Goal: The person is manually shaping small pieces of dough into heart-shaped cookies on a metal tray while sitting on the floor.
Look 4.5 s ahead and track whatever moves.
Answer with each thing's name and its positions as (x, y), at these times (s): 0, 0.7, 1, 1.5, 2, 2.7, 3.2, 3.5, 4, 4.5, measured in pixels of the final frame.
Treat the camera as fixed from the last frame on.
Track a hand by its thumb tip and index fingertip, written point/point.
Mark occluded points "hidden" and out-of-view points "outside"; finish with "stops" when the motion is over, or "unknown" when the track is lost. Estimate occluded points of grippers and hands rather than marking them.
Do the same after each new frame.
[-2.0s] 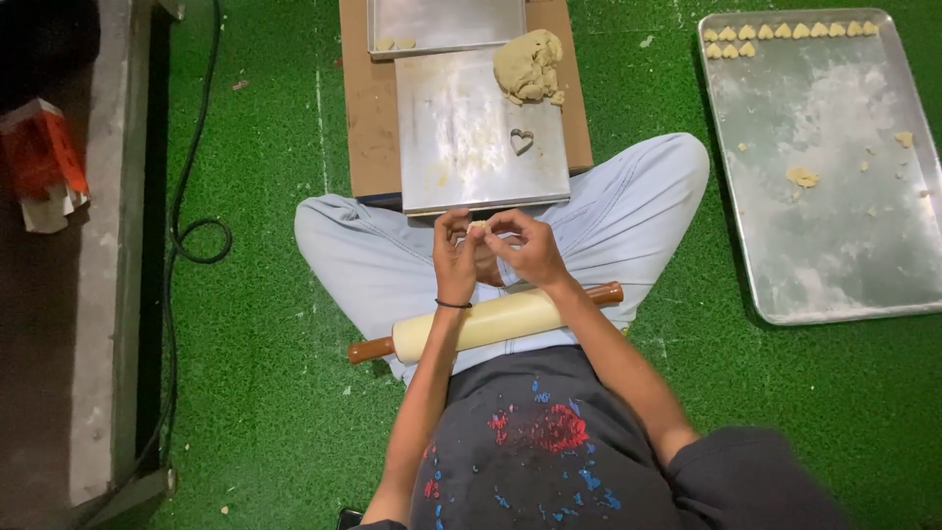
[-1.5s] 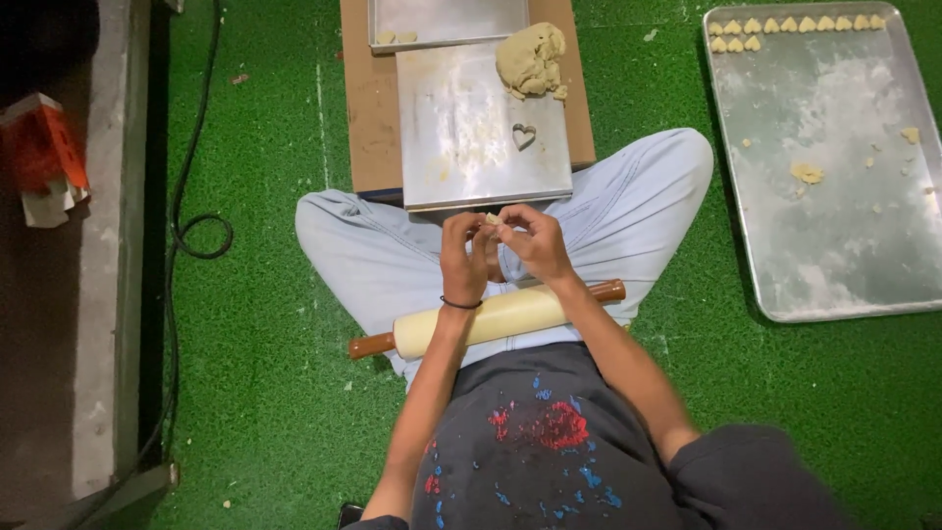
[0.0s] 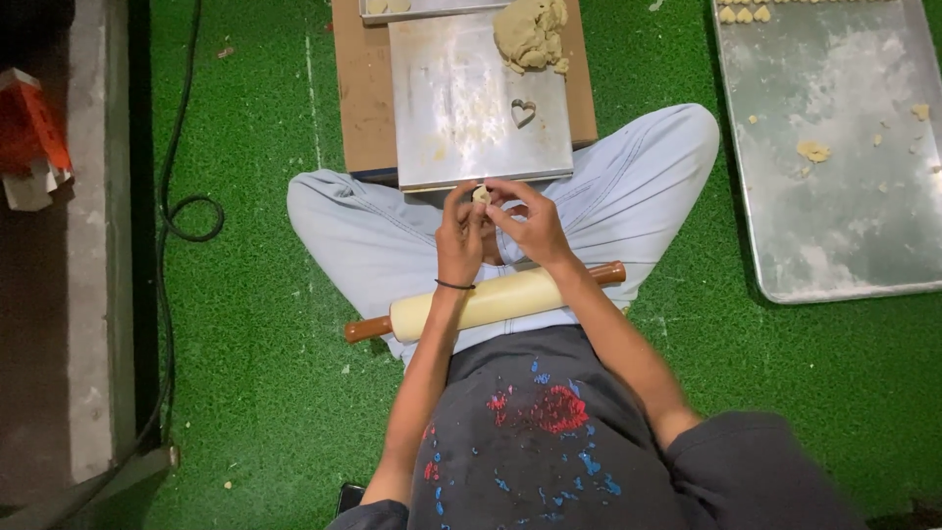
small piece of dough: (481, 196) (493, 203) (482, 204) (473, 206) (481, 205) (474, 210) (475, 210) (487, 213) (477, 214) (490, 223)
left hand: (478, 208)/(472, 183) (500, 219)/(489, 188) (486, 212)/(483, 188) (478, 207)/(478, 202) (486, 214)/(487, 187) (476, 212)/(484, 198) (476, 215)/(473, 187) (489, 220)/(488, 197) (480, 217)/(480, 204) (481, 216)/(477, 195)
right hand: (487, 210)/(486, 185) (503, 206)/(498, 195) (487, 211)/(487, 194) (480, 225)/(482, 192) (490, 214)/(491, 203) (484, 222)/(480, 203) (487, 224)/(484, 201) (495, 214)/(492, 209) (491, 223)/(489, 215) (493, 231)/(502, 226)

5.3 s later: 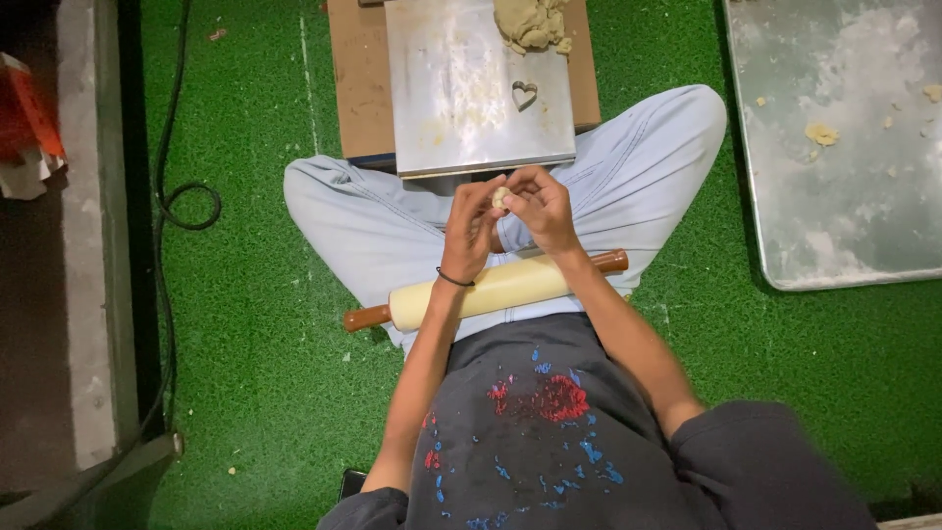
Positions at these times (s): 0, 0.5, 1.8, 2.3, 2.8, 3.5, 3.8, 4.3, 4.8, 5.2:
small piece of dough: (500, 197) (481, 197) (488, 193) (498, 190) (488, 188) (486, 195) (481, 197) (491, 190) (481, 196) (484, 199)
left hand: (498, 206)/(499, 175) (484, 201)/(481, 191) (475, 201)/(476, 186) (493, 204)/(488, 180) (489, 201)/(482, 181) (491, 206)/(489, 189) (480, 205)/(491, 193) (477, 202)/(483, 180) (478, 203)/(481, 187) (477, 204)/(483, 197)
right hand: (505, 195)/(507, 180) (487, 213)/(486, 189) (486, 209)/(493, 201) (500, 197)/(500, 182) (494, 207)/(493, 180) (494, 205)/(497, 193) (489, 209)/(490, 202) (493, 201)/(498, 180) (488, 205)/(490, 183) (486, 214)/(490, 191)

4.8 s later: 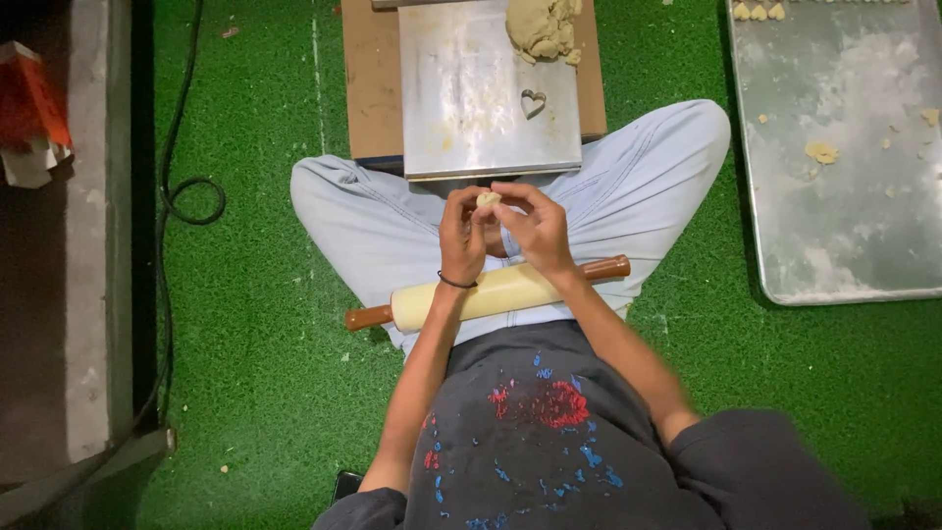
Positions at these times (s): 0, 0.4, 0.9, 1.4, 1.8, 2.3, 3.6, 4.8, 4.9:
small piece of dough: (487, 199) (490, 202) (486, 196) (491, 200) (483, 195) (480, 197) (489, 203) (502, 215) (498, 218)
left hand: (484, 206)/(488, 190) (483, 206)/(489, 199) (483, 202)/(480, 185) (497, 205)/(493, 190) (483, 199)/(488, 185) (472, 194)/(485, 183) (479, 203)/(496, 182) (510, 222)/(510, 208) (508, 219)/(506, 210)
right hand: (494, 207)/(497, 186) (491, 217)/(496, 194) (491, 214)/(503, 183) (497, 209)/(500, 198) (503, 204)/(495, 190) (491, 210)/(490, 184) (492, 215)/(497, 205) (515, 218)/(499, 211) (512, 222)/(494, 213)

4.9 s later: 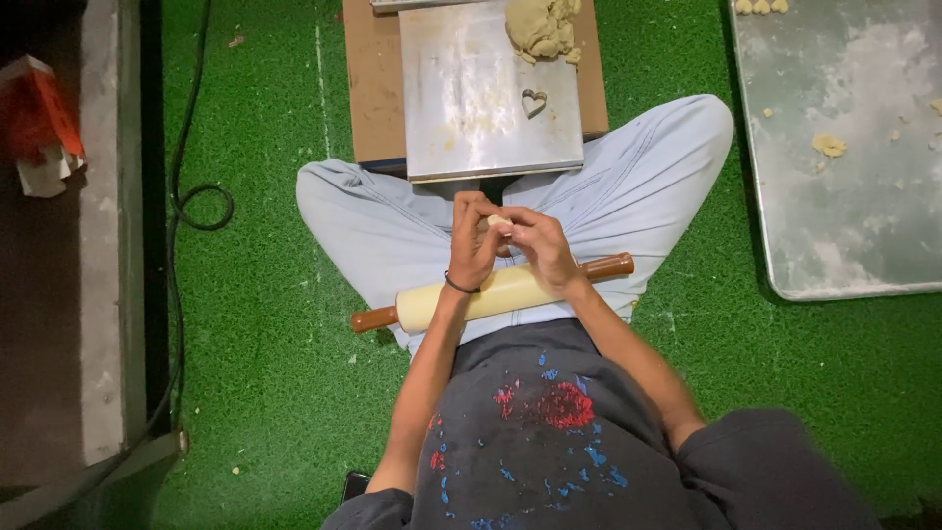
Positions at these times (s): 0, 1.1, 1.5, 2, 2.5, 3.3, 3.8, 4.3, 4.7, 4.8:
small piece of dough: (499, 222) (515, 218) (518, 224) (504, 217) (517, 209) (515, 204) (509, 205) (507, 210) (518, 216) (514, 216)
left hand: (508, 223)/(506, 214) (521, 221)/(525, 208) (528, 230)/(530, 202) (514, 218)/(513, 207) (522, 223)/(517, 200) (512, 213)/(515, 194) (512, 214)/(509, 196) (507, 210)/(505, 206) (516, 220)/(520, 206) (514, 217)/(517, 205)
right hand: (512, 225)/(495, 217) (530, 210)/(514, 206) (522, 213)/(516, 221) (511, 210)/(502, 210) (521, 208)/(513, 196) (521, 202)/(517, 194) (517, 212)/(513, 193) (516, 210)/(511, 201) (528, 208)/(520, 204) (526, 209)/(518, 204)

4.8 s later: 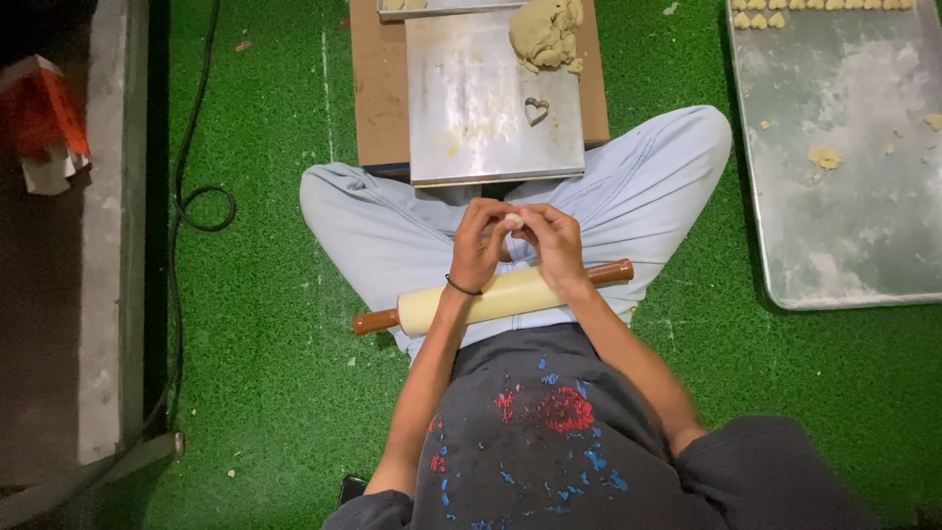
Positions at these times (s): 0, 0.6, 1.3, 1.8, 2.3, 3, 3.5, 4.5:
left hand: (514, 222)/(516, 210) (513, 222)/(508, 213) (492, 212)/(492, 208) (492, 212)/(488, 204) (516, 229)/(513, 209) (519, 233)/(510, 214) (512, 231)/(506, 218) (502, 221)/(502, 214)
right hand: (526, 214)/(517, 209) (515, 219)/(511, 214) (508, 228)/(509, 220) (501, 234)/(509, 213) (521, 223)/(520, 213) (522, 227)/(520, 217) (511, 234)/(516, 223) (505, 235)/(512, 223)

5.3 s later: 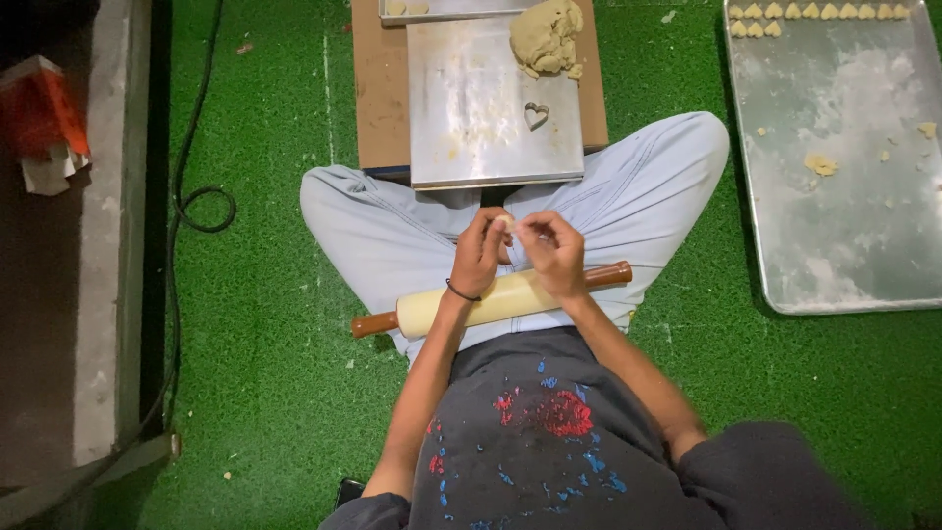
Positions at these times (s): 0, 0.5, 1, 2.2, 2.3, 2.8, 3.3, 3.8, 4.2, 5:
small piece of dough: (505, 222) (457, 217) (464, 216) (490, 213) (494, 210) stops
left hand: (497, 220)/(507, 218) (460, 215)/(474, 209) (468, 213)/(485, 216) (496, 219)/(502, 203) (491, 217)/(499, 196) (501, 217)/(502, 199) (505, 219)/(505, 200) (506, 221)/(503, 198) (502, 221)/(505, 197) (499, 224)/(498, 199)

